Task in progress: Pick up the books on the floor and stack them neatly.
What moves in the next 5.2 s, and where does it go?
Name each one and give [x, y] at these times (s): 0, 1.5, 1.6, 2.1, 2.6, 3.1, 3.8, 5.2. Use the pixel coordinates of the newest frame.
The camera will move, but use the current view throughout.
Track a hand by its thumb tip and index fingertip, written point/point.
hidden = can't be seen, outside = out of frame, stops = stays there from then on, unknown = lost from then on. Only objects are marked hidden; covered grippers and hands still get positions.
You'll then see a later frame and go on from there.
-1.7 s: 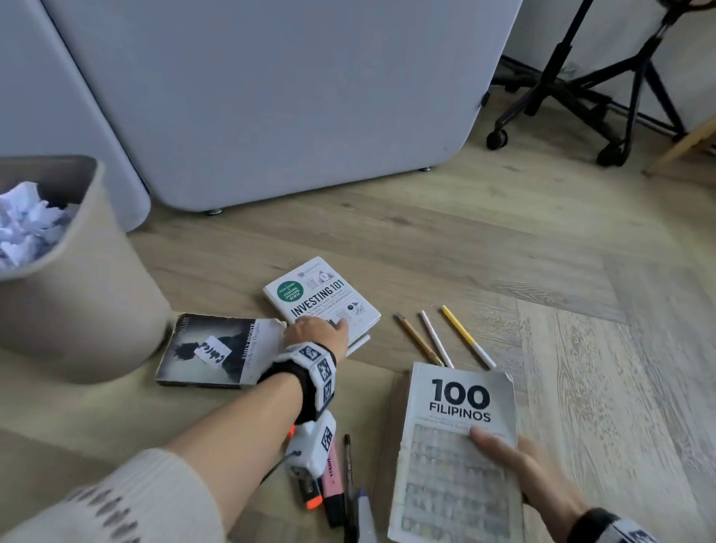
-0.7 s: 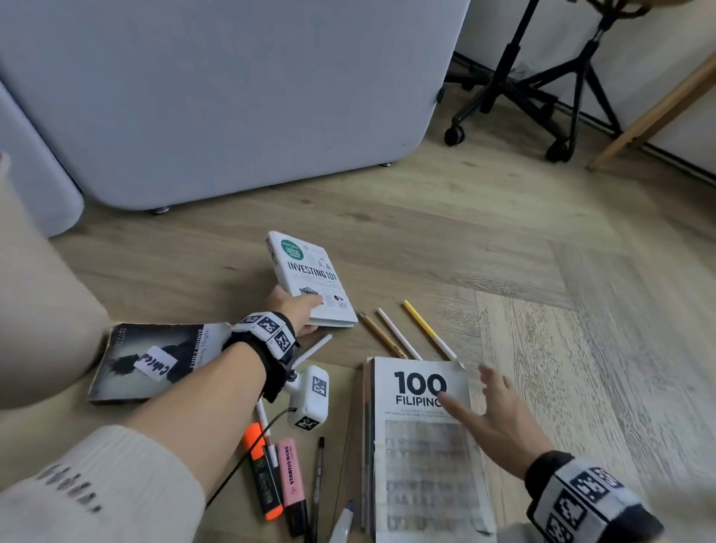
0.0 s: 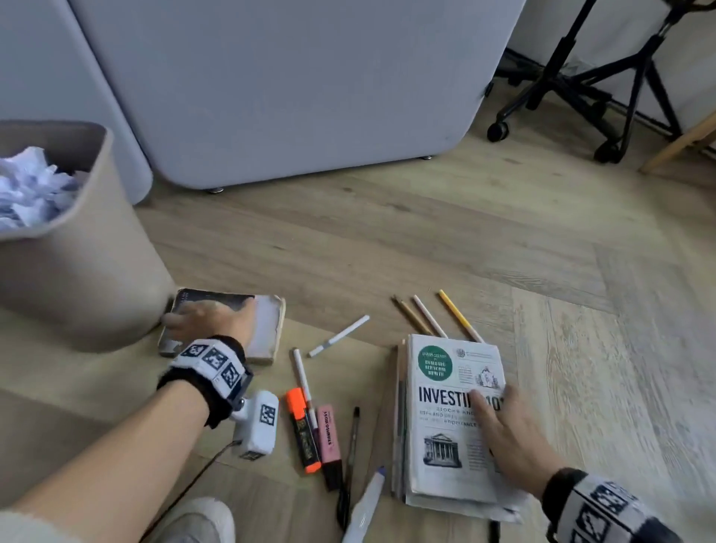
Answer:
100 Filipinos book: [459, 507] [454, 492] [451, 489] [429, 481] [352, 305] hidden hidden hidden
Investing 101 book: [456, 416] [454, 458] [449, 452] hidden hidden hidden hidden hidden
Wuthering Heights paperback: [226, 322] [477, 388] [470, 384] [475, 345] outside hidden hidden hidden
left hand: [257, 300]/[192, 315] [475, 368]/[424, 386] [455, 347]/[422, 380] [458, 317]/[451, 312] outside unknown
right hand: [467, 397]/[487, 390] [505, 377]/[473, 387] [482, 374]/[456, 388] [474, 335]/[458, 345] outside/[470, 135] unknown

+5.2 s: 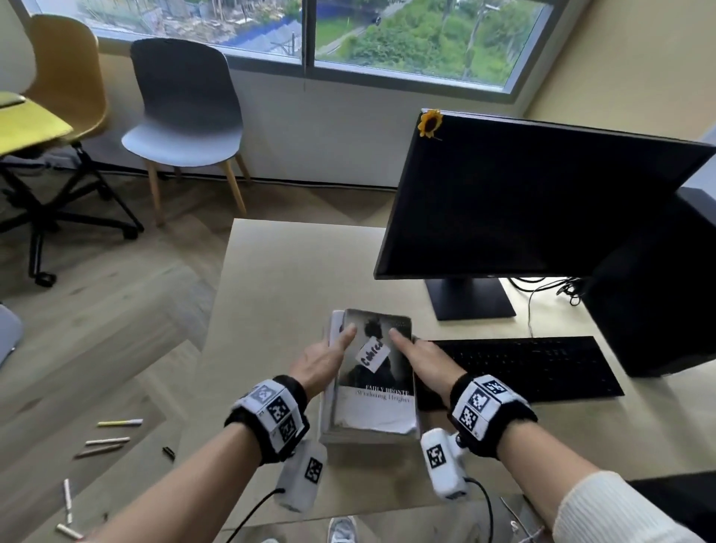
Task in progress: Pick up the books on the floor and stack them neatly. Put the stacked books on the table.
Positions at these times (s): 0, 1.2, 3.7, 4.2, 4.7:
Investing 101 book: [335, 364] [294, 366] hidden hidden hidden
Wuthering Heights paperback: [376, 373] [331, 359] hidden hidden hidden
blue mesh pen holder: [324, 313] [324, 313] [324, 313] [325, 329] [304, 344]
left hand: [362, 324]/[359, 342] [113, 407]/[112, 417] [215, 397]/[199, 360] stops
right hand: [386, 329]/[382, 349] [181, 391]/[203, 365] unknown

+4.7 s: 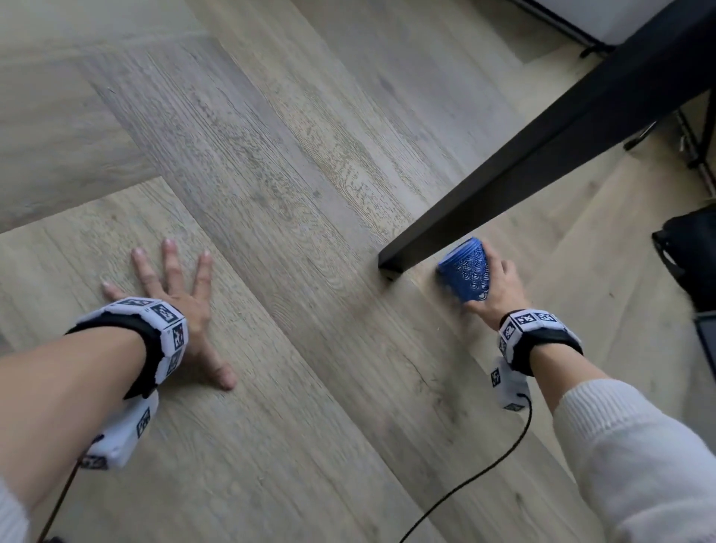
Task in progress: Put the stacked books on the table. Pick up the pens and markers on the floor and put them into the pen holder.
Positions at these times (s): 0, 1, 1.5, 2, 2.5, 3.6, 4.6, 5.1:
blue mesh pen holder: [465, 271] outside hidden hidden hidden hidden hidden hidden
left hand: [249, 387]/[199, 251] outside unknown
right hand: [465, 302]/[486, 243] outside unknown

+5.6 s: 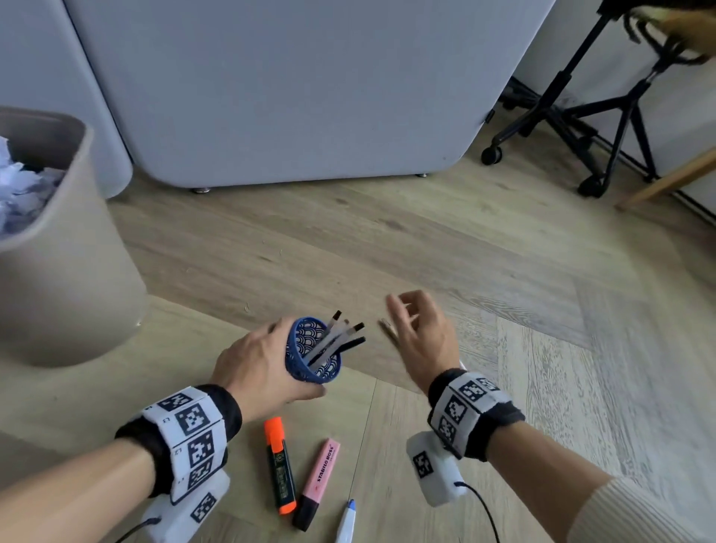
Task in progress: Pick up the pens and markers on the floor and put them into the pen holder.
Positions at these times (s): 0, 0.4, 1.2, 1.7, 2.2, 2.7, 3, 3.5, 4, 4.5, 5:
blue mesh pen holder: [312, 350] [295, 354] [291, 366] [289, 361] [285, 368] [276, 361] [266, 369] [254, 376] [232, 388] [223, 389] [280, 396]
black pen: [350, 345] [332, 348] [329, 367] [327, 358] [327, 365] [315, 357] [309, 361] [299, 368] [278, 378] [270, 379] [326, 390]
clear pen with black cap: [351, 331] [337, 337] hidden hidden hidden hidden hidden hidden hidden hidden hidden
thin black ballpoint pen: [331, 325] [308, 326] [321, 341] [310, 335] [306, 337] hidden hidden hidden hidden hidden hidden
pair of white pens: [329, 346] [309, 352] [306, 364] [303, 358] [303, 368] [292, 358] [281, 362] [272, 368] [259, 369] [251, 372] hidden
white pen: [419, 348] [418, 346] [316, 380] [314, 371] [313, 379] [303, 371] hidden hidden hidden hidden hidden
yellow and white pen: [445, 344] [445, 344] [441, 336] [413, 315] [303, 353] [287, 339] [278, 344] [269, 350] [250, 361] [239, 362] [302, 369]
gold-brown pen: [387, 331] [387, 331] [387, 331] [387, 331] [384, 346] [324, 339] [293, 375] [281, 390] [260, 399] [253, 401] hidden
pink highlighter: [317, 483] [317, 483] [317, 483] [317, 483] [317, 483] [317, 483] [317, 483] [333, 464] [245, 391] [235, 394] [291, 397]
orange and black highlighter: [280, 465] [280, 465] [280, 465] [280, 465] [280, 465] [280, 465] [280, 465] [280, 465] [280, 465] [328, 388] [303, 409]
left hand: [326, 394]/[307, 328] [307, 397]/[288, 334] [303, 411]/[292, 337] [301, 404]/[286, 338] [300, 407]/[282, 339] [287, 402]/[271, 338] [277, 412]/[261, 344] [274, 418]/[254, 346] [249, 429]/[231, 350] [241, 433]/[220, 354] [290, 442]/[283, 364]
right hand: [390, 298]/[393, 305] [431, 366]/[433, 367] [449, 366]/[446, 351] [388, 336]/[395, 331] [396, 364]/[410, 354] [353, 343]/[354, 339] [322, 354]/[316, 342] [338, 465]/[338, 439] [285, 389]/[298, 364] [337, 399]/[350, 400] [310, 508]/[318, 429]

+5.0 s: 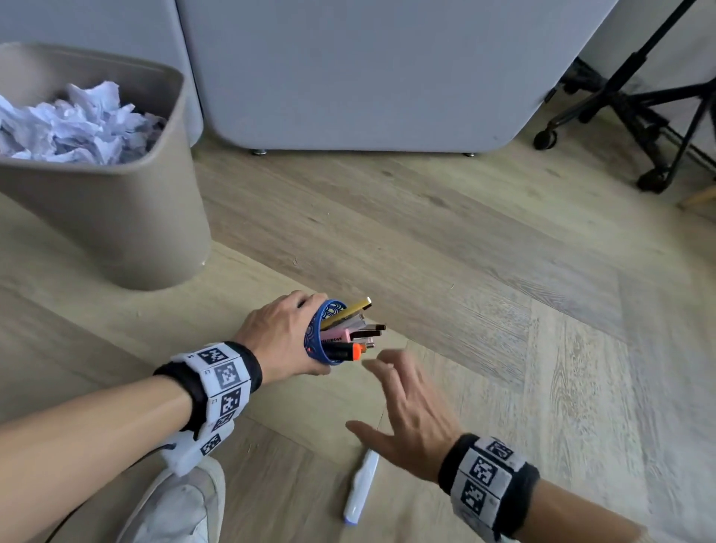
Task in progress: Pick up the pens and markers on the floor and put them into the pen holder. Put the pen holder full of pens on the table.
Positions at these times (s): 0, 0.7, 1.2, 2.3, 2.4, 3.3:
blue mesh pen holder: [326, 333] [349, 297] [393, 32] hidden hidden hidden
yellow and white pen: [347, 312] [359, 284] outside hidden hidden hidden
pink highlighter: [336, 335] [369, 208] [417, 21] hidden hidden hidden
orange and black highlighter: [342, 350] [367, 316] [431, 75] hidden hidden hidden
white and blue correction pen: [361, 487] [374, 279] [375, 55] hidden hidden hidden
left hand: [332, 371]/[330, 307] [359, 336]/[350, 281] [435, 86]/[397, 15] unknown
right hand: [348, 424]/[360, 361] [378, 275]/[381, 260] [453, 19]/[446, 60] unknown

